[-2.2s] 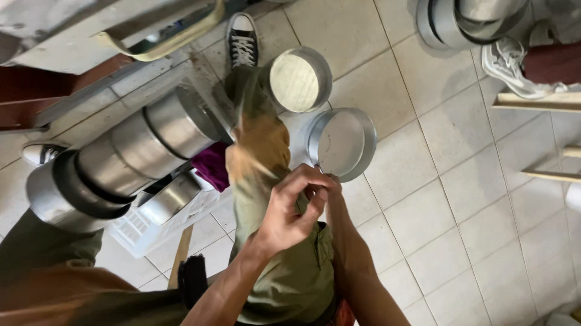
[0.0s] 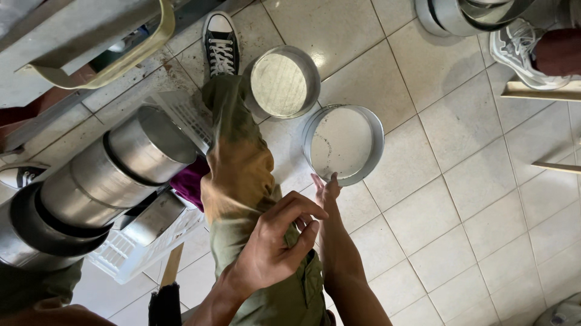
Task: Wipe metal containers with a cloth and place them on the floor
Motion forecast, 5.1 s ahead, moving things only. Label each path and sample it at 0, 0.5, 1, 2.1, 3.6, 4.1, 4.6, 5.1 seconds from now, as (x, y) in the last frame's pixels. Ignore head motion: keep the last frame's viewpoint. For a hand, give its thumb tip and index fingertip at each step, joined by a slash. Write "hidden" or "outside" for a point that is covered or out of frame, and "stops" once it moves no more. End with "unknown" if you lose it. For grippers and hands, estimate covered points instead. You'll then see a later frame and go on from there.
purple cloth: (189, 183) (189, 183) (189, 183) (189, 183) (189, 183) (189, 183) (195, 181) (156, 180)
wide shallow metal pan: (344, 145) (343, 144) (343, 143) (404, 107) (93, 253) (129, 243) (104, 261) (107, 259)
wide shallow metal pan: hidden hidden hidden (389, 34) (63, 141) (105, 174) (87, 197) (78, 205)
left hand: (314, 228)/(326, 222) (325, 226)/(334, 222) (331, 227)/(339, 221) (222, 245)/(232, 235) outside (82, 303)/(16, 271) (137, 261)/(123, 241) (143, 212)/(142, 196)
right hand: (340, 166)/(344, 179) (332, 175)/(327, 175) (328, 180)/(331, 173) (378, 159)/(386, 150) (104, 271)/(58, 206) (133, 277)/(84, 237) (196, 205)/(190, 168) (151, 187)/(171, 169)

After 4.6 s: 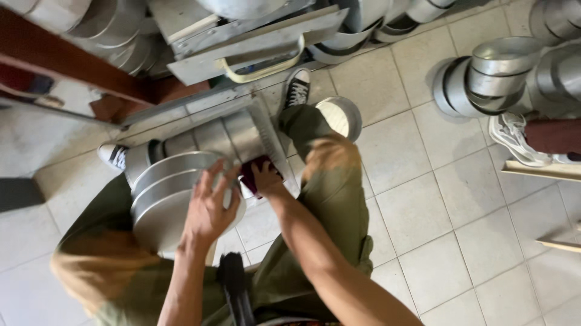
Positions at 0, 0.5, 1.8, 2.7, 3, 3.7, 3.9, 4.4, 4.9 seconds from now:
deep round metal pan: (340, 118) (340, 118) (386, 70) (209, 180) (212, 185) (211, 192) (198, 209) (197, 197) (203, 201)
purple cloth: (257, 174) (255, 147) (416, 144) (146, 232) (156, 208) (217, 160) (179, 205) (211, 173) (222, 174)
wide shallow metal pan: (182, 210) (182, 211) (170, 214) stops
left hand: (234, 193)/(239, 170) (250, 160)/(256, 147) (238, 185)/(248, 176) (147, 186)/(176, 205) (154, 187)/(181, 210) (167, 195)/(186, 222) (166, 198)/(187, 229) (152, 199)/(175, 224) (152, 200)/(175, 226)
right hand: (252, 194)/(255, 165) (253, 149)/(261, 147) (425, 133)/(422, 119) (149, 245)/(127, 206) (153, 207)/(145, 185) (227, 155)/(208, 146) (191, 218)/(174, 188) (219, 175)/(208, 150) (237, 169)/(215, 161)

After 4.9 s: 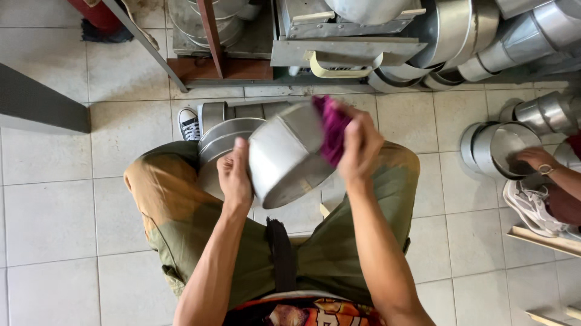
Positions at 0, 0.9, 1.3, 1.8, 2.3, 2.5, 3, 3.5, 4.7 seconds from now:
deep round metal pan: (290, 154) (287, 146) (308, 130) (296, 117) (302, 117) (284, 114) (261, 123) (276, 120) (306, 133)
purple cloth: (332, 129) (330, 117) (265, 156) (332, 159) (357, 140) (324, 139) (308, 140) (278, 125) (266, 157)
left hand: (242, 143)/(252, 172) (234, 139)/(249, 167) (245, 150)/(258, 177) (222, 138)/(251, 153) (265, 151)/(273, 135) (274, 153)/(287, 144) (242, 139)/(266, 139) (271, 132)/(288, 137) (240, 153)/(263, 141)
right hand: (347, 127)/(328, 117) (332, 127)/(321, 111) (267, 182)/(257, 155) (343, 154)/(346, 146) (365, 148)/(378, 127) (316, 162)/(335, 130) (297, 181)/(287, 159) (272, 139)/(266, 115) (254, 202)/(245, 162)

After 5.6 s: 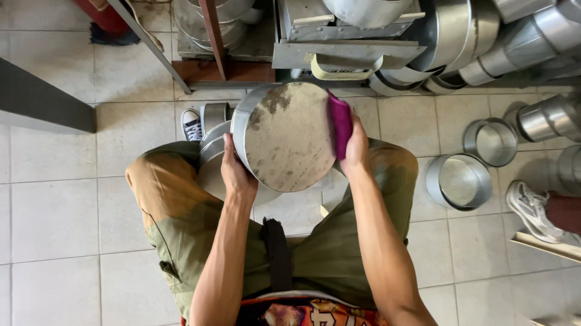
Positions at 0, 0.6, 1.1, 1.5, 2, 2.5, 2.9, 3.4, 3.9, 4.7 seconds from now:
deep round metal pan: (285, 137) (320, 113) (304, 111) (319, 115) (289, 120) (303, 135) (283, 128) (277, 119) (295, 97) (290, 113)
purple cloth: (340, 125) (370, 138) (356, 130) (361, 142) (329, 143) (248, 114) (243, 170) (253, 169) (271, 156) (258, 169)
left hand: (227, 139)/(243, 133) (306, 238)/(295, 243) (304, 310)/(298, 275) (289, 167)/(277, 141) (241, 139)/(235, 113) (240, 148)/(240, 118) (226, 147)/(230, 113) (238, 151)/(223, 113) (263, 154)/(242, 122) (262, 150)/(232, 124)
right hand: (349, 116)/(336, 114) (382, 126)/(362, 118) (370, 114)/(353, 111) (359, 143)/(359, 155) (335, 149)/(328, 159) (244, 132)/(257, 111) (253, 185)/(244, 169) (259, 179)/(264, 180) (275, 166)/(269, 156) (253, 193)/(245, 153)

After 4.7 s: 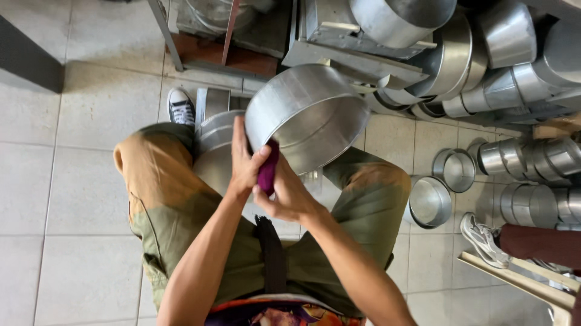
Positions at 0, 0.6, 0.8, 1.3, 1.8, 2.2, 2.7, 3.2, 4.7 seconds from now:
deep round metal pan: (307, 118) (308, 107) (301, 110) (312, 119) (294, 118) (306, 120) (320, 109) (289, 113) (322, 132)
purple cloth: (268, 169) (290, 161) (286, 160) (285, 161) (279, 168) (312, 141) (294, 156) (282, 167) (323, 101)
left hand: (270, 150)/(238, 118) (294, 164)/(259, 132) (269, 154)/(254, 135) (269, 147)/(263, 126) (257, 139)/(231, 122) (278, 152)/(258, 127) (282, 152)/(249, 111) (273, 153)/(247, 132) (288, 164)/(274, 109)
right hand: (260, 193)/(257, 151) (274, 175)/(279, 159) (295, 185)/(284, 158) (287, 180)/(275, 162) (281, 196)/(281, 173) (306, 166)/(307, 155) (287, 169)/(288, 162) (273, 199)/(274, 168) (322, 138)/(329, 105)

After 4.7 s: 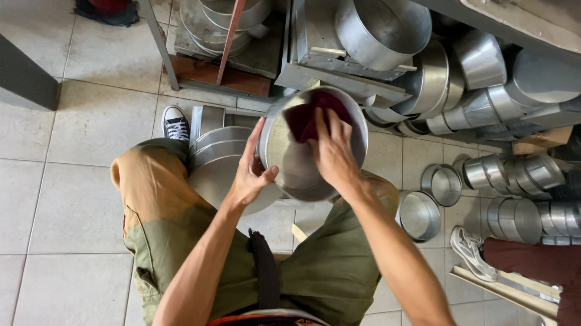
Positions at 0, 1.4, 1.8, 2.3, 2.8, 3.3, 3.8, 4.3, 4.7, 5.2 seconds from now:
deep round metal pan: (313, 143) (298, 135) (334, 159) (359, 112) (416, 189) (361, 206) (369, 207) (369, 207) hidden hidden
purple cloth: (313, 115) (296, 143) (308, 128) (408, 166) (371, 223) (335, 223) (331, 224) (400, 190) (291, 199) (326, 197)
wide shallow metal pan: (218, 181) (218, 181) (218, 181) (218, 181) (218, 181) (218, 181) (218, 181) (218, 181) (242, 179) (269, 165)
left hand: (281, 174)/(267, 121) (262, 176)/(229, 126) (285, 184)/(263, 130) (315, 144)/(279, 99) (415, 200)/(418, 153) (372, 271)/(372, 263) (421, 260)/(427, 260) (275, 160)/(264, 130) (221, 184)/(212, 147) (250, 166)/(243, 132)
right hand: (313, 150)/(319, 119) (300, 167)/(303, 142) (300, 145)/(311, 123) (397, 176)/(417, 150) (370, 228)/(376, 219) (335, 220)/(336, 217) (329, 223)/(336, 216) (416, 187)/(413, 183) (267, 200)/(289, 166) (314, 199)/(322, 174)

